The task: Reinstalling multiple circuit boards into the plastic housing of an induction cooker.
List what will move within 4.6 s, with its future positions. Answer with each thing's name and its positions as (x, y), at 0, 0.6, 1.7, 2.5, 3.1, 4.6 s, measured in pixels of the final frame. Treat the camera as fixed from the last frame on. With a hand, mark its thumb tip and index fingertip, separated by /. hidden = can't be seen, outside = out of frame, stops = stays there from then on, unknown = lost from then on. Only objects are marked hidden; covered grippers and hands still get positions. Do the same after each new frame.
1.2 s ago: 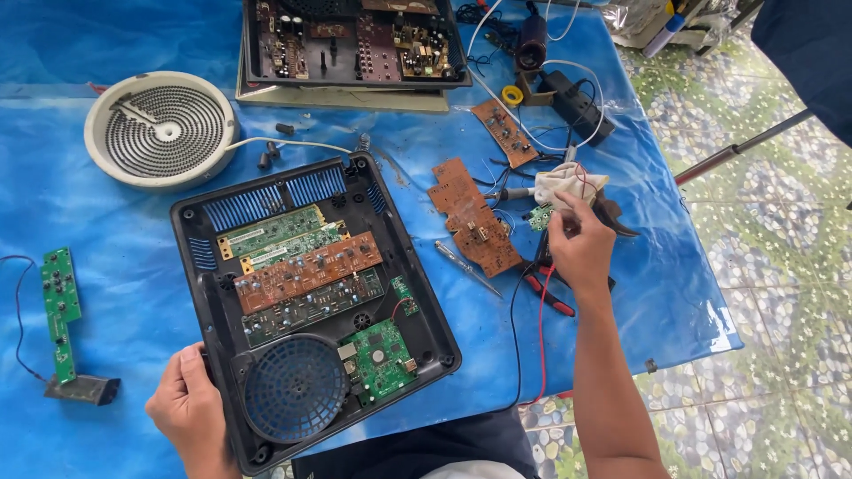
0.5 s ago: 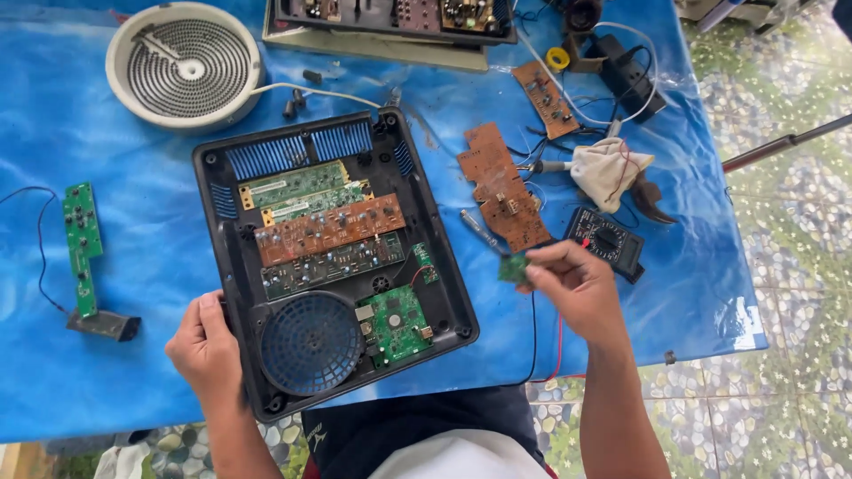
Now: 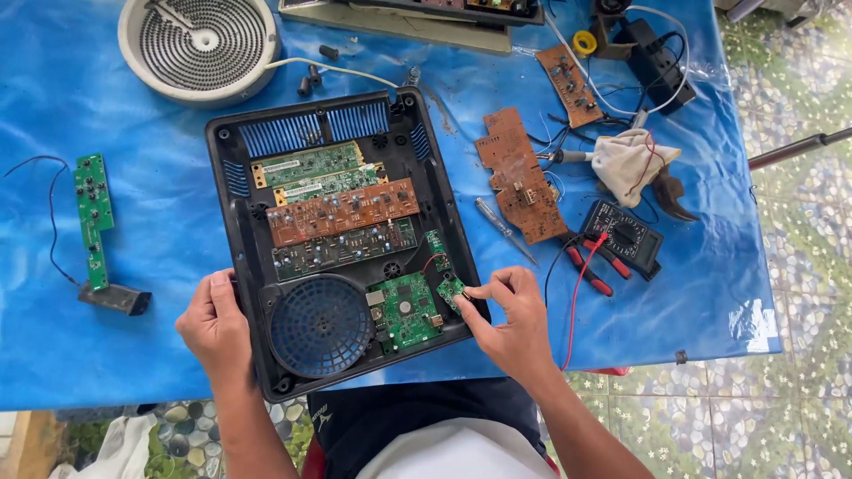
large brown notched circuit board: (520, 177) (520, 177) (520, 177) (520, 177) (520, 177) (565, 169)
right hand: (461, 296)/(466, 298) (452, 292)/(450, 269) (454, 277)/(450, 270) (455, 278)/(449, 272) (456, 278)/(450, 273) (612, 191)/(625, 171)

